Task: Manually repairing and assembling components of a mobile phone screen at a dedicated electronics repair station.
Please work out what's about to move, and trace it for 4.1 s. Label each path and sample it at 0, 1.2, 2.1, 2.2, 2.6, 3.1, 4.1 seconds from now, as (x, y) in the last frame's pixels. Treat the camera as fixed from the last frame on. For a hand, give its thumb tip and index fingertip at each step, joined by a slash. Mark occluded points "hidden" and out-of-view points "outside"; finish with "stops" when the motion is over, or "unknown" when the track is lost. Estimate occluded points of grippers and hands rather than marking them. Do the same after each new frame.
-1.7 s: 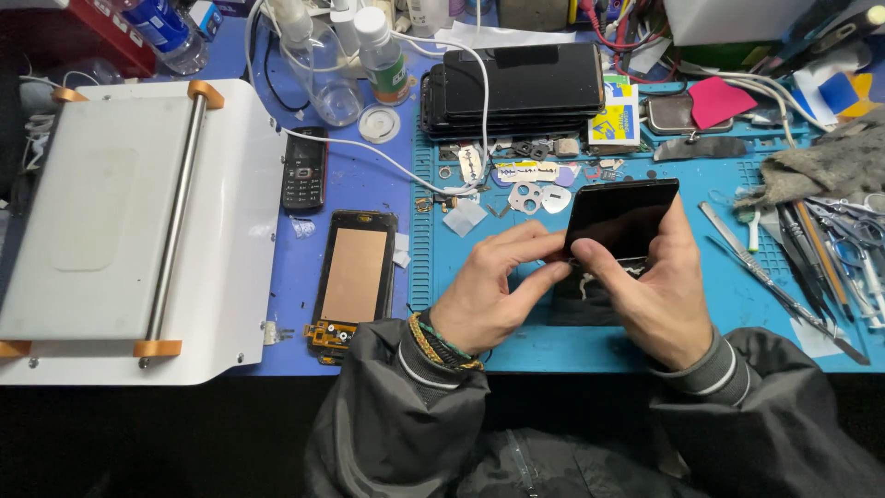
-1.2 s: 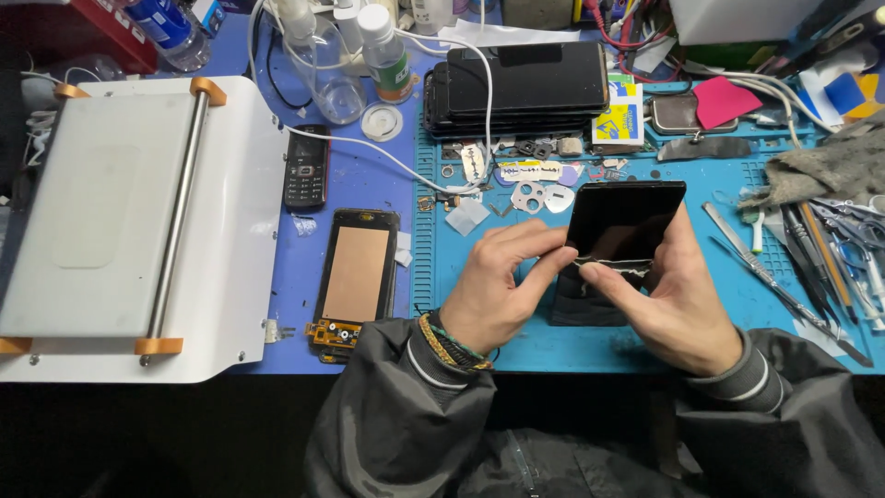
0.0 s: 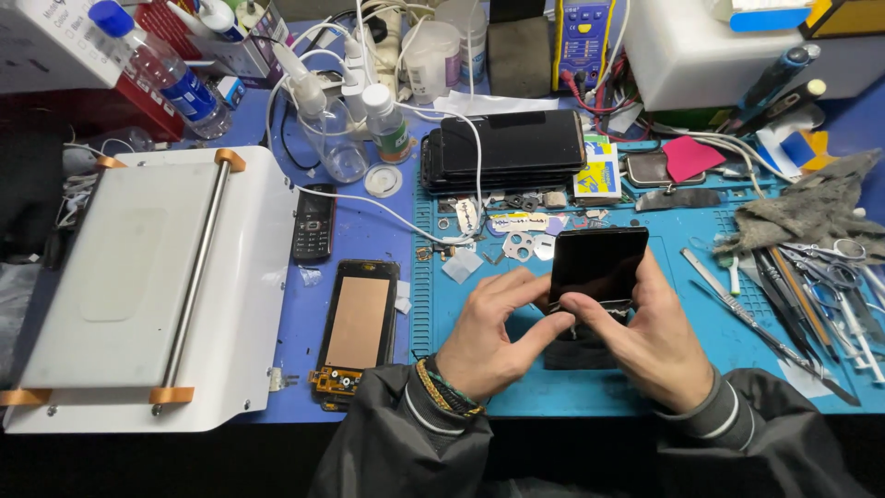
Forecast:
left hand: (569, 317)/(573, 285) (556, 296)/(555, 299) (557, 302)/(558, 297) (554, 305)/(566, 282) (567, 320)/(570, 289) (553, 317)/(570, 286) (556, 302)/(564, 291)
right hand: (569, 299)/(586, 255) (577, 315)/(591, 254) (584, 317)/(589, 257) (574, 319)/(586, 252) (570, 305)/(585, 257) (565, 297)/(588, 251) (578, 309)/(586, 255)

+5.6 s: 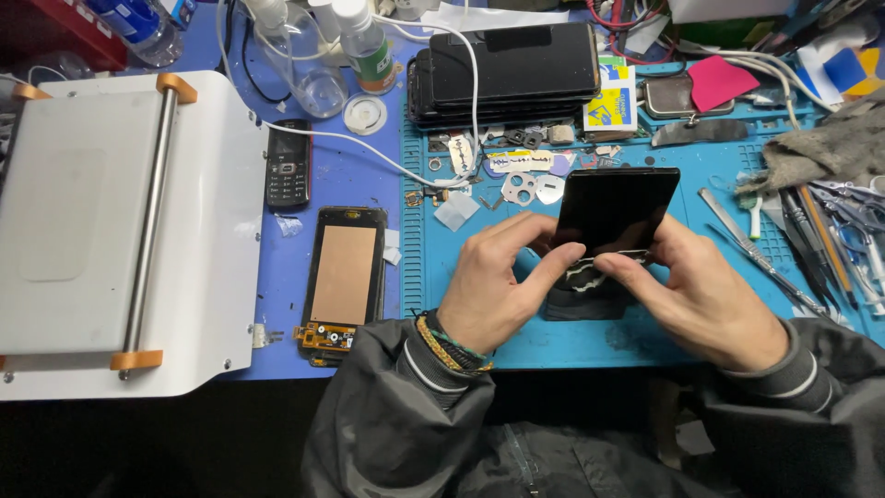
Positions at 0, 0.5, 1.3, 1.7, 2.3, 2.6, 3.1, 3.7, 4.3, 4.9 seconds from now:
left hand: (580, 248)/(569, 247) (584, 265)/(572, 252) (594, 264)/(585, 253) (597, 258)/(582, 249) (594, 259)/(576, 251) (594, 261)/(575, 253) (593, 253)/(569, 250) (594, 257)/(573, 251) (593, 257)/(571, 249) (593, 255)/(553, 264)
right hand: (606, 263)/(604, 249) (608, 252)/(605, 242) (610, 260)/(611, 257) (611, 273)/(595, 258) (616, 262)/(612, 259) (617, 246)/(616, 239) (614, 270)/(612, 242) (631, 258)/(626, 248) (638, 256)/(639, 255) (644, 266)/(641, 260)

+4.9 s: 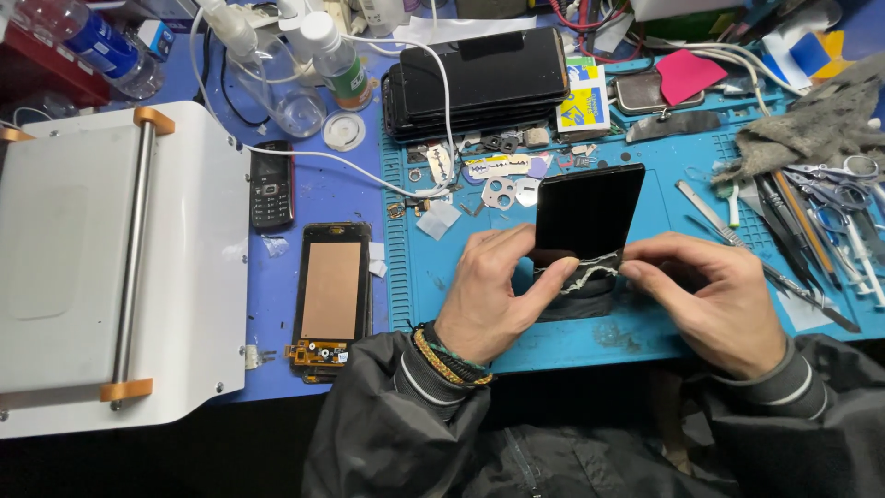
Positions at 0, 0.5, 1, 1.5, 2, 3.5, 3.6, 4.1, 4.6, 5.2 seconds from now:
left hand: (572, 261)/(534, 272) (569, 261)/(549, 258) (569, 262)/(546, 262) (571, 262)/(545, 263) (568, 263)/(552, 256) (570, 267)/(548, 265) (569, 267)/(547, 265) (570, 268)/(556, 263) (570, 267)/(556, 264) (570, 268)/(551, 267)
right hand: (626, 267)/(622, 262) (619, 255)/(617, 247) (618, 254)/(614, 244) (613, 247)/(615, 247) (633, 269)/(620, 242) (613, 247)/(623, 274) (610, 255)/(616, 268) (623, 266)/(619, 268) (616, 278)/(615, 267) (620, 273)/(618, 270)

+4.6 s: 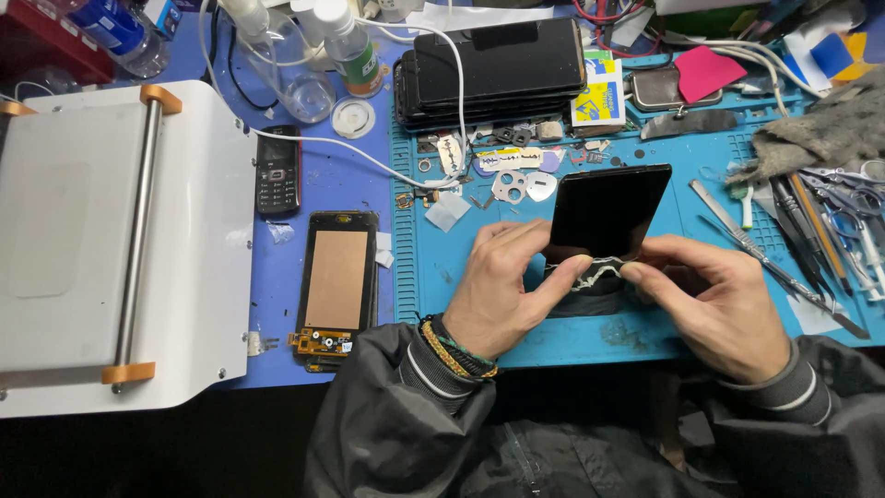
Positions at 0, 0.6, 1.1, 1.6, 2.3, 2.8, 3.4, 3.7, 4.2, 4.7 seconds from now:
left hand: (585, 261)/(569, 257) (585, 262)/(564, 260) (582, 259)/(560, 258) (585, 262)/(567, 252) (582, 263)/(573, 250) (586, 266)/(571, 265) (587, 270)/(580, 261) (582, 269)/(578, 245) (583, 273)/(573, 267) (569, 250)/(553, 248)
right hand: (628, 273)/(628, 262) (633, 269)/(631, 265) (615, 264)/(620, 263) (610, 251)/(611, 257) (605, 252)/(597, 243) (618, 270)/(608, 246) (617, 281)/(611, 247) (605, 261)/(605, 248) (617, 266)/(600, 239) (598, 281)/(600, 263)

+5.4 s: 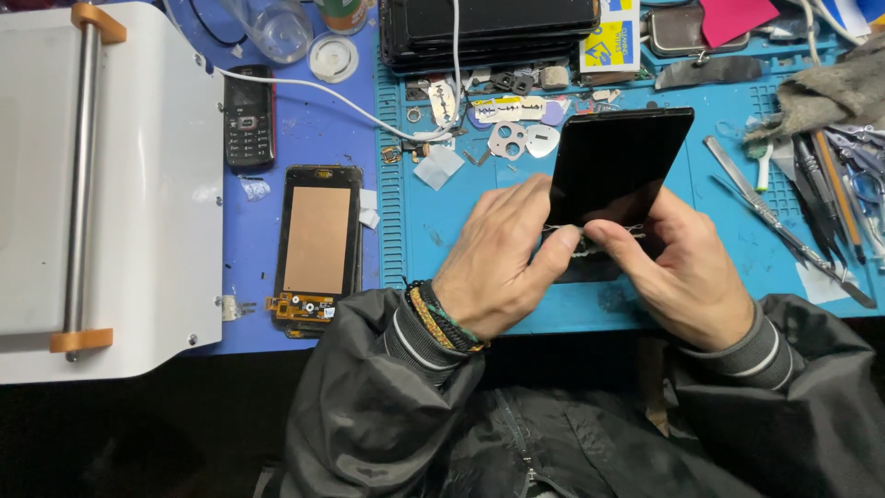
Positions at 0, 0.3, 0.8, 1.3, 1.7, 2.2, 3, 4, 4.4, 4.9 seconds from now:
left hand: (572, 231)/(565, 224) (579, 222)/(555, 210) (562, 242)/(559, 202) (567, 219)/(544, 219) (590, 252)/(559, 212) (564, 225)/(562, 213) (546, 233)/(563, 204) (569, 250)/(561, 213) (558, 228)/(554, 218) (558, 220)/(563, 229)
right hand: (597, 228)/(601, 220) (596, 239)/(597, 223) (588, 226)/(600, 199) (580, 231)/(587, 203) (582, 224)/(599, 190) (588, 217)/(591, 198) (568, 215)/(597, 186) (563, 221)/(602, 163) (567, 249)/(597, 183) (562, 235)/(602, 183)

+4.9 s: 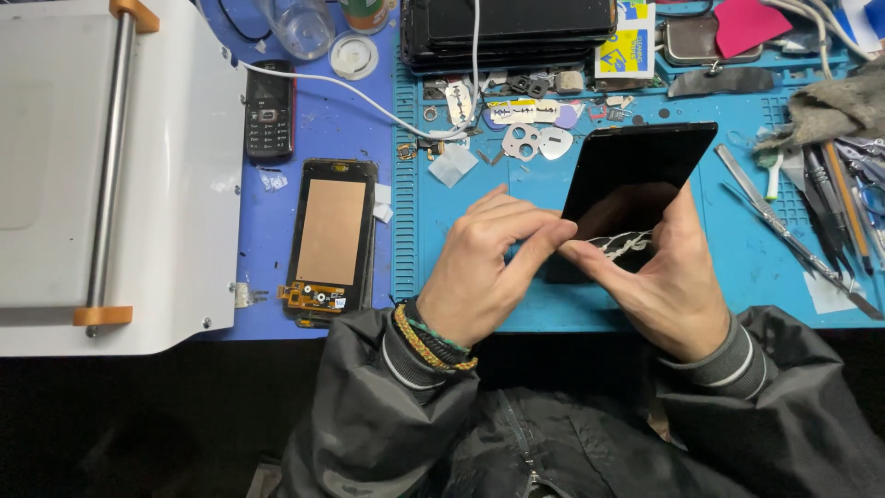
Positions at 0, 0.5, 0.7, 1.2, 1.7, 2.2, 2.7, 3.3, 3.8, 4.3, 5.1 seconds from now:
left hand: (566, 231)/(571, 240) (566, 248)/(566, 223) (590, 288)/(562, 235) (562, 244)/(564, 228) (572, 227)/(563, 230) (573, 263)/(569, 222) (564, 250)/(571, 217) (580, 234)/(564, 239) (587, 265)/(574, 235) (587, 248)/(563, 241) (599, 247)/(596, 217)
right hand: (570, 245)/(614, 193) (572, 228)/(612, 177) (563, 235)/(617, 167) (580, 242)/(612, 177) (581, 245)/(616, 180) (574, 237)/(619, 184) (572, 267)/(613, 193) (569, 252)/(613, 192) (587, 245)/(620, 198) (597, 241)/(599, 212) (594, 271)/(602, 209)

